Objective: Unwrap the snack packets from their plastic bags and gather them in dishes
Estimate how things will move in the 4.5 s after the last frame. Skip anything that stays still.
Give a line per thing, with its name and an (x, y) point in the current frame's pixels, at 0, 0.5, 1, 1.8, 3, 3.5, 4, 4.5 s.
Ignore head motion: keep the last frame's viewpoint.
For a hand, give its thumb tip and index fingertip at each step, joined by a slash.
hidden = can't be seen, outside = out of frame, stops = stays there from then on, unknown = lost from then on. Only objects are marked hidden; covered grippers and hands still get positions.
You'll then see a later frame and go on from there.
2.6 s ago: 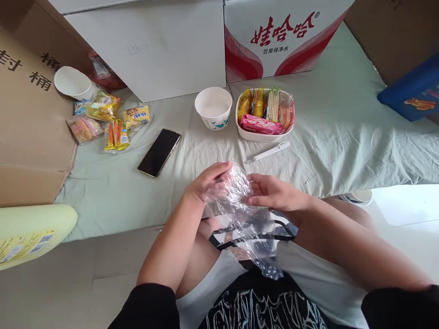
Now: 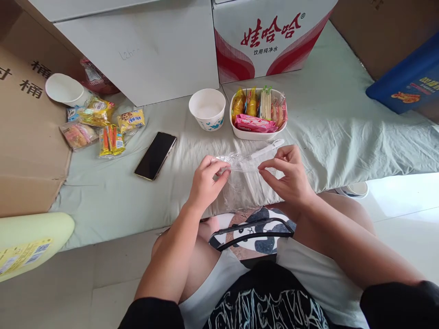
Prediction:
clear plastic wrap: (246, 174) (248, 190) (249, 168) (246, 174) (242, 179) (237, 169) (192, 89) hidden
left hand: (227, 171)/(232, 170) (222, 168)/(220, 170) (236, 173)/(232, 172) (219, 166)/(218, 172) (242, 175)/(239, 172) (238, 162)/(225, 163) (187, 102)/(184, 96) (214, 97)/(216, 99)
right hand: (261, 168)/(257, 170) (269, 163)/(271, 159) (265, 159)/(264, 164) (272, 159)/(272, 164) (251, 175)/(260, 160) (242, 163)/(246, 164) (263, 136)/(265, 138) (284, 117)/(288, 113)

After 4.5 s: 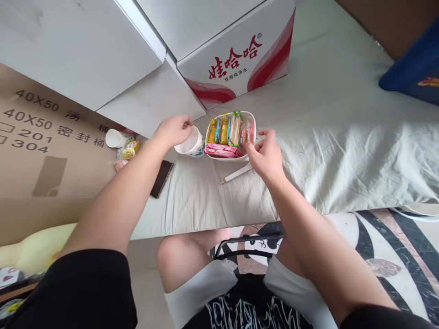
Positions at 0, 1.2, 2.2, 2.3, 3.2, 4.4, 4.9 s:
white dish filled with snacks: (230, 135) (248, 123) (310, 17) outside hidden hidden hidden
pink plastic dish: (129, 130) (129, 130) (129, 130) (129, 130) (129, 130) (85, 119) (69, 172)
left hand: (189, 133)/(194, 132) (232, 143)/(228, 128) (237, 134)/(237, 123) (237, 134)/(236, 123) (175, 210)/(178, 208) unknown
right hand: (247, 144)/(254, 137) (258, 141)/(262, 127) (298, 32)/(302, 37) (290, 48)/(298, 48) (221, 215)/(230, 209) (91, 131)/(97, 128) (71, 182)/(86, 182)

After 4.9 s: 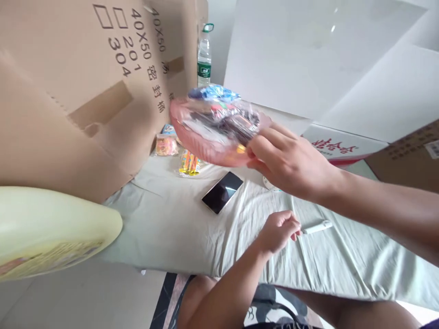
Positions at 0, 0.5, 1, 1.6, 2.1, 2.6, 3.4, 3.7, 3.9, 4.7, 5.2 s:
white utility knife: (316, 228) (316, 226) (314, 224) (310, 223) (289, 210) (273, 205) (324, 229) (295, 158) (276, 161) (294, 152) (290, 152)
pink plastic dish: (218, 133) (344, 175) (348, 154) outside (397, 245) (353, 222) (350, 227) stops
left hand: (300, 226)/(297, 232) (320, 233)/(311, 237) (326, 236)/(314, 238) (313, 227)/(309, 223) (299, 214)/(300, 212) (283, 208)/(277, 204) (308, 213)/(297, 205) (296, 199)/(293, 202) (292, 199)/(290, 201) (286, 202)/(286, 206) (284, 200)/(284, 204)
right hand: (252, 152)/(247, 158) (370, 194)/(369, 193) (368, 163)/(372, 161) outside (413, 287)/(417, 290) (360, 263)/(352, 256) (336, 239)/(336, 242) (297, 164)/(293, 159) (277, 168)/(274, 164) (290, 157)/(291, 152) (285, 158)/(286, 154)

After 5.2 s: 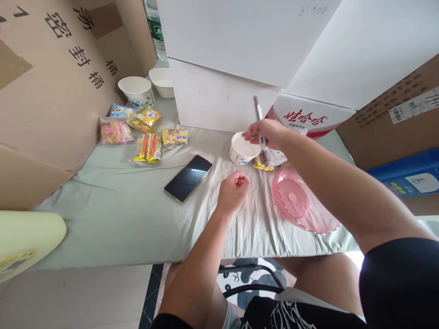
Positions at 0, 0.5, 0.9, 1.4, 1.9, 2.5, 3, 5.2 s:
white utility knife: (261, 131) (286, 134) (306, 136) (324, 142) (322, 141) (351, 163) hidden hidden
pink plastic dish: (303, 201) (303, 201) (303, 201) (321, 196) (322, 194) (320, 193) (325, 191) (328, 191)
white snack packets: (276, 157) (272, 146) (295, 139) (313, 142) (311, 141) (339, 147) hidden (275, 219)
clear plastic wrap: (276, 157) (272, 146) (294, 139) (312, 142) (309, 140) (336, 146) hidden (276, 221)
left hand: (248, 182)/(248, 186) (253, 183)/(254, 186) (266, 192)/(265, 192) (294, 215)/(291, 208) (297, 215)/(293, 208) (302, 215)/(295, 209) (306, 215)/(306, 201) (286, 236)/(280, 221)
right hand: (250, 137)/(250, 133) (268, 159)/(278, 143) (291, 153)/(295, 140) (303, 145)/(306, 138) (306, 145)/(313, 134) (340, 153)/(339, 152) unknown

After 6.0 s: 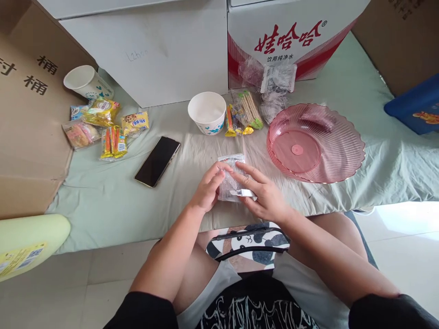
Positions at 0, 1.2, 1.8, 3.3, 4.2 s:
white utility knife: (243, 193) (250, 175) (246, 165) stops
white snack packets: (231, 177) (193, 155) (225, 173) (233, 179) (235, 183)
clear plastic wrap: (231, 177) (193, 155) (224, 173) (231, 185) (216, 195)
left hand: (229, 171)/(231, 174) (204, 158)/(172, 138) (214, 170)/(204, 154) (220, 188)/(220, 190) (213, 170)/(206, 175)
right hand: (241, 196)/(227, 173) (247, 182)/(241, 180) (248, 189)/(232, 177) (243, 193)/(240, 194) (238, 201)/(228, 184)

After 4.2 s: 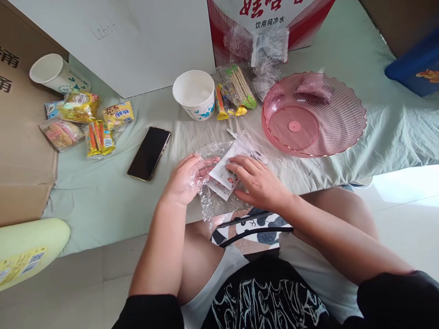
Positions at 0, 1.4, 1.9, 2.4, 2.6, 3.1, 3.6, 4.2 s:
white snack packets: (232, 168) (305, 109) (283, 127) stops
clear plastic wrap: (213, 181) (215, 183) (218, 186) (180, 196) (205, 193) (228, 165) (242, 167) (233, 167)
left hand: (206, 155)/(200, 162) (204, 152)/(199, 156) (206, 152)/(201, 158) (177, 169)/(180, 173) (180, 146)/(188, 154) (219, 157)/(215, 156) (190, 153)/(187, 151) (193, 165)/(187, 150)
right hand: (236, 186)/(224, 169) (307, 109)/(306, 101) (279, 132)/(278, 116) (222, 204)/(221, 165) (236, 169)/(239, 173) (252, 170)/(261, 134) unknown

